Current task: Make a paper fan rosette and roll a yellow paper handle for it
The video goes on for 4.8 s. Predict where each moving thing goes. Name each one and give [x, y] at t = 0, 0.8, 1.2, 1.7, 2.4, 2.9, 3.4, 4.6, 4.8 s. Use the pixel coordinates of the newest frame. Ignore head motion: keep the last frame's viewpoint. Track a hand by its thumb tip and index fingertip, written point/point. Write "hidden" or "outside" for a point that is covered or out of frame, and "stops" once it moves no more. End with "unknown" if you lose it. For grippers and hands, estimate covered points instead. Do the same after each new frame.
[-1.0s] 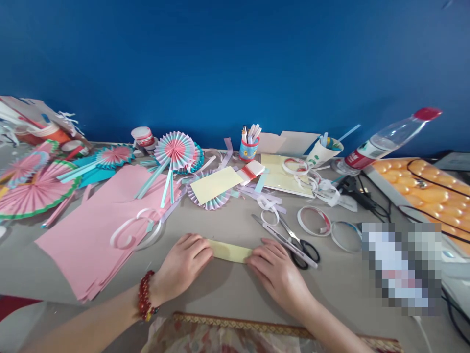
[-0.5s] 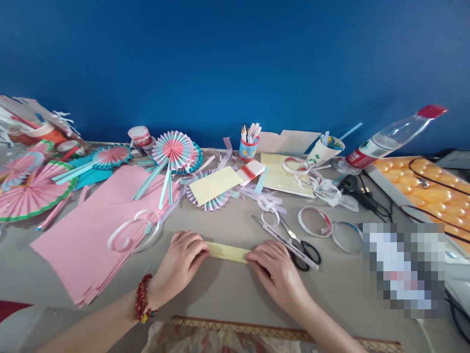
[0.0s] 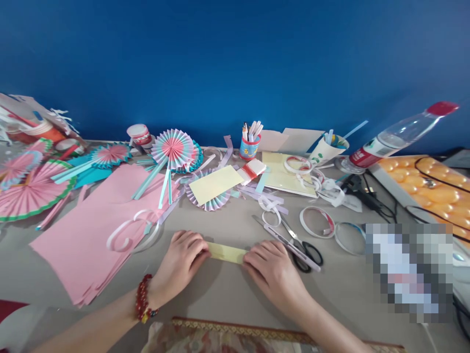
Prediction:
left hand: [208, 249]/[207, 254] [224, 329]/[231, 269] [225, 333]/[233, 271] [226, 338]/[235, 273] [225, 336]/[235, 274] [225, 329]/[235, 273] unknown
right hand: [247, 261]/[247, 267] [244, 256]/[246, 263] [244, 255]/[246, 263] [245, 255]/[247, 263] [259, 259]/[262, 267] [259, 260]/[262, 267] [259, 260]/[263, 267] [248, 273]/[234, 261] [251, 274]/[236, 262]

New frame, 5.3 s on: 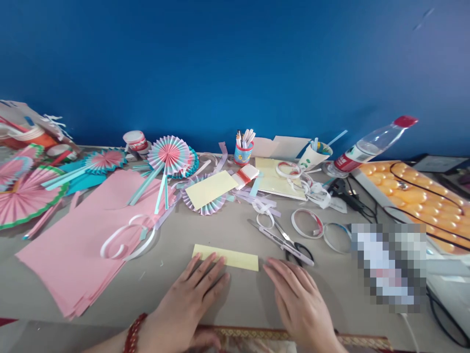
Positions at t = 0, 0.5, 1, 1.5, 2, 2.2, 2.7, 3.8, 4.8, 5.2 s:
yellow paper strip: [225, 257] [221, 253] [218, 256] [225, 262] [233, 278] [233, 271] [232, 264] [227, 261] [218, 261] [217, 260]
left hand: [221, 342]/[231, 276] outside/[241, 277] [194, 312]/[200, 263] [223, 292]/[228, 255] [221, 268]/[228, 257] [221, 271]/[227, 260] [223, 270]/[225, 265] [208, 258]/[209, 264] [199, 258]/[202, 261] [198, 257]/[202, 259]
right hand: [278, 285]/[258, 265] [240, 279]/[232, 263] [243, 276]/[232, 263] [237, 305]/[224, 286] [238, 303]/[239, 280] [244, 281]/[241, 275] [245, 272]/[243, 274] [247, 260]/[248, 266] [233, 257]/[240, 263] [234, 257]/[240, 263]

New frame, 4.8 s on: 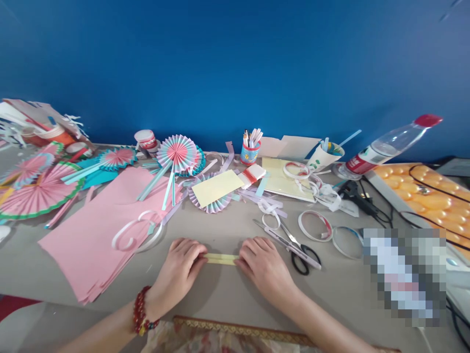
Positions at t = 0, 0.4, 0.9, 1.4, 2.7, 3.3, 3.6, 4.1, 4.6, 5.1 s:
yellow paper strip: [222, 259] [221, 258] [220, 259] [220, 259] [222, 259] [224, 259] [220, 258] [227, 258] [234, 260] [238, 260]
left hand: [203, 255]/[206, 259] [202, 254]/[206, 257] [201, 255]/[205, 250] [198, 258]/[207, 250] [198, 260]/[219, 259] [207, 272]/[220, 265] [201, 273]/[214, 262] [216, 301]/[224, 262] [221, 330]/[229, 264] [221, 324]/[229, 265]
right hand: [238, 256]/[244, 263] [238, 256]/[244, 262] [239, 256]/[245, 262] [238, 257]/[245, 262] [237, 255]/[244, 262] [239, 258]/[232, 256] [241, 263]/[225, 258] [239, 263]/[226, 259] [261, 265]/[256, 267] [266, 262]/[269, 269]

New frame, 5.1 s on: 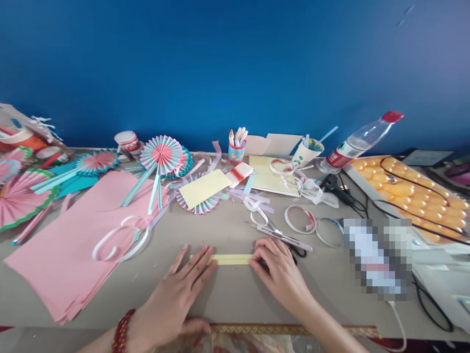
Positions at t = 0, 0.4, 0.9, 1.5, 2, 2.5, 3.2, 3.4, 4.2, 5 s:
yellow paper strip: [228, 259] [228, 259] [227, 260] [227, 259] [229, 259] [226, 259] [224, 257] [222, 257] [229, 257] [217, 258]
right hand: [255, 259]/[258, 265] [255, 258]/[257, 264] [253, 261]/[239, 256] [270, 272]/[244, 263] [261, 270]/[251, 263] [246, 261]/[242, 264] [247, 252]/[245, 256] [247, 254]/[232, 255] [278, 271]/[255, 254] [245, 270]/[234, 255]

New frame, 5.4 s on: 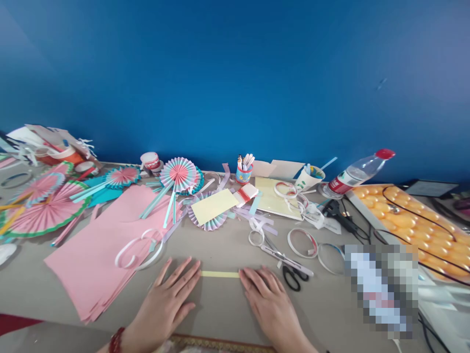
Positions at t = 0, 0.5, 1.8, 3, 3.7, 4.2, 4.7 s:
yellow paper strip: [222, 275] [227, 275] [207, 239] [196, 231] stops
yellow paper rectangle: [214, 207] [214, 207] [211, 207] [226, 273] [225, 264] stops
left hand: [192, 297]/[204, 274] [192, 294]/[203, 272] [193, 242]/[197, 246] [205, 279]/[211, 282] [213, 273]/[219, 258] [225, 321]/[233, 275] [225, 320]/[232, 273]
right hand: [253, 289]/[241, 273] [265, 293]/[253, 273] [229, 208]/[220, 202] [254, 292]/[243, 292] [248, 261]/[244, 266] stops

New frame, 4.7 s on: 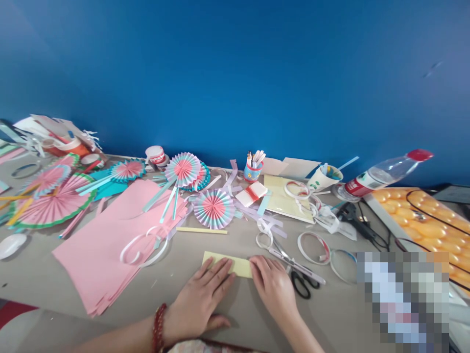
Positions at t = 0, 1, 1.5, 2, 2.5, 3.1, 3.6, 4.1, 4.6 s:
yellow paper rectangle: [231, 265] [232, 265] [232, 265] [233, 266] [232, 266] [235, 263] [238, 240] [240, 243] [239, 245]
black-handled scissors: [295, 271] [295, 271] [295, 271] [295, 271] [295, 271] [312, 269] [311, 252] stops
slim pale pink craft knife: [297, 266] [297, 266] [297, 266] [297, 266] [297, 266] [311, 263] [316, 248] stops
left hand: [230, 322]/[238, 275] [227, 321]/[237, 275] [230, 327]/[238, 274] [229, 330]/[237, 274] [196, 304]/[206, 270] [214, 316]/[228, 272] [230, 274]/[236, 248] [223, 252]/[231, 240] [221, 249]/[224, 251]
right hand: [255, 262]/[251, 266] [258, 265]/[257, 256] [264, 269]/[254, 256] [261, 295]/[250, 276] [270, 299]/[258, 278] [266, 263]/[258, 242] [258, 252]/[252, 237] [256, 250]/[251, 233] [262, 257]/[253, 257]

